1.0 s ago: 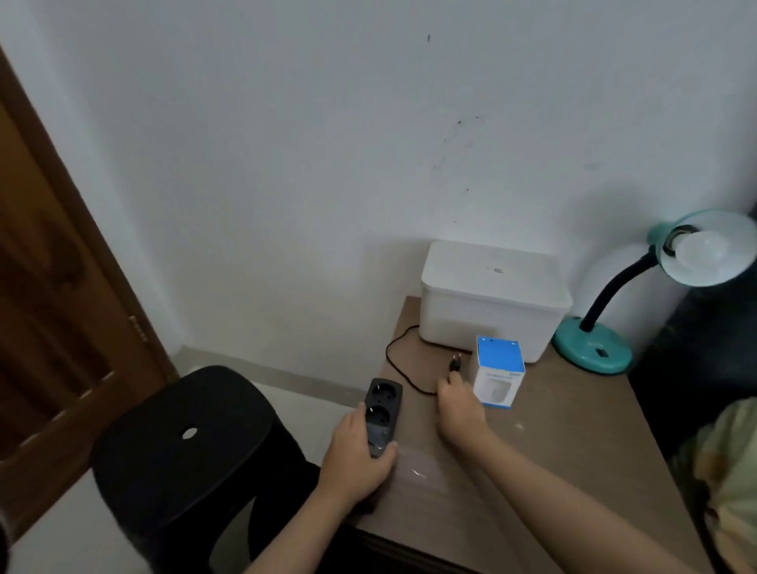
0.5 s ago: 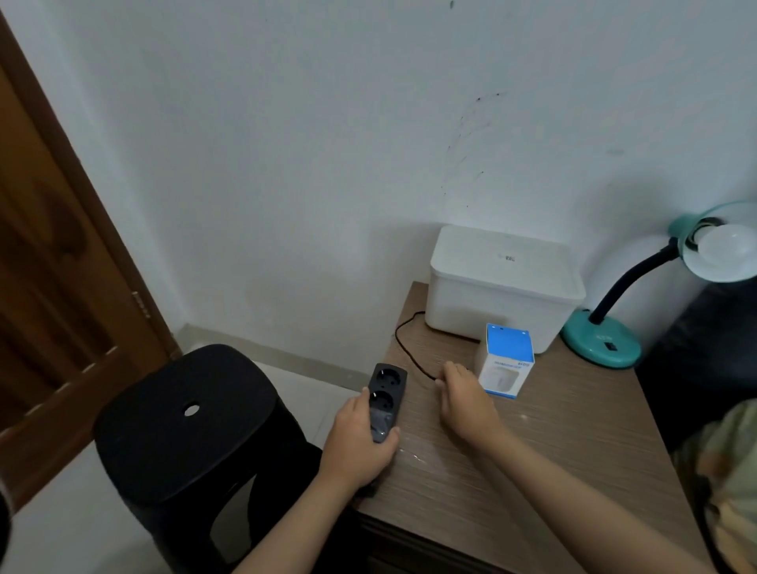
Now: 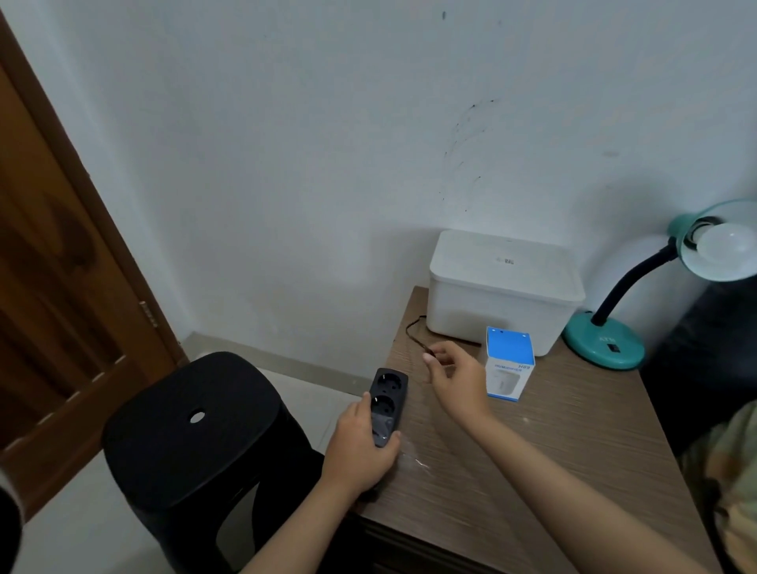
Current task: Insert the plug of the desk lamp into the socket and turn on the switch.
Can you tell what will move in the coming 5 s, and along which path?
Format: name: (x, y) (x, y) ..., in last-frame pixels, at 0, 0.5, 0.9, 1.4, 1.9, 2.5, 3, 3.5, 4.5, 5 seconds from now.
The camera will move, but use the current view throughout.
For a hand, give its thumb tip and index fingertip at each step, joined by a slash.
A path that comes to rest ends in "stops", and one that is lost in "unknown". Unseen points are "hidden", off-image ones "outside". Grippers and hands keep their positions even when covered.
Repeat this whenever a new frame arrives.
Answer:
black lamp plug with cord: (435, 356) (402, 367) (391, 376) stops
left hand: (400, 426)/(374, 388) (400, 428)/(377, 392) (399, 428)/(377, 393) (399, 429)/(377, 394) (399, 429)/(375, 391) (400, 425)/(374, 392) (399, 426)/(370, 393) (431, 433)/(402, 393) (606, 404)/(587, 367) (606, 405)/(586, 369)
right hand: (426, 354)/(425, 356) (393, 367)/(396, 360) (379, 377)/(386, 370) (386, 382)/(387, 375) (386, 378)/(388, 375) (387, 381)/(393, 380) (385, 378)/(392, 378) (458, 427)/(456, 415) (609, 362)/(614, 344) (610, 361)/(615, 345)

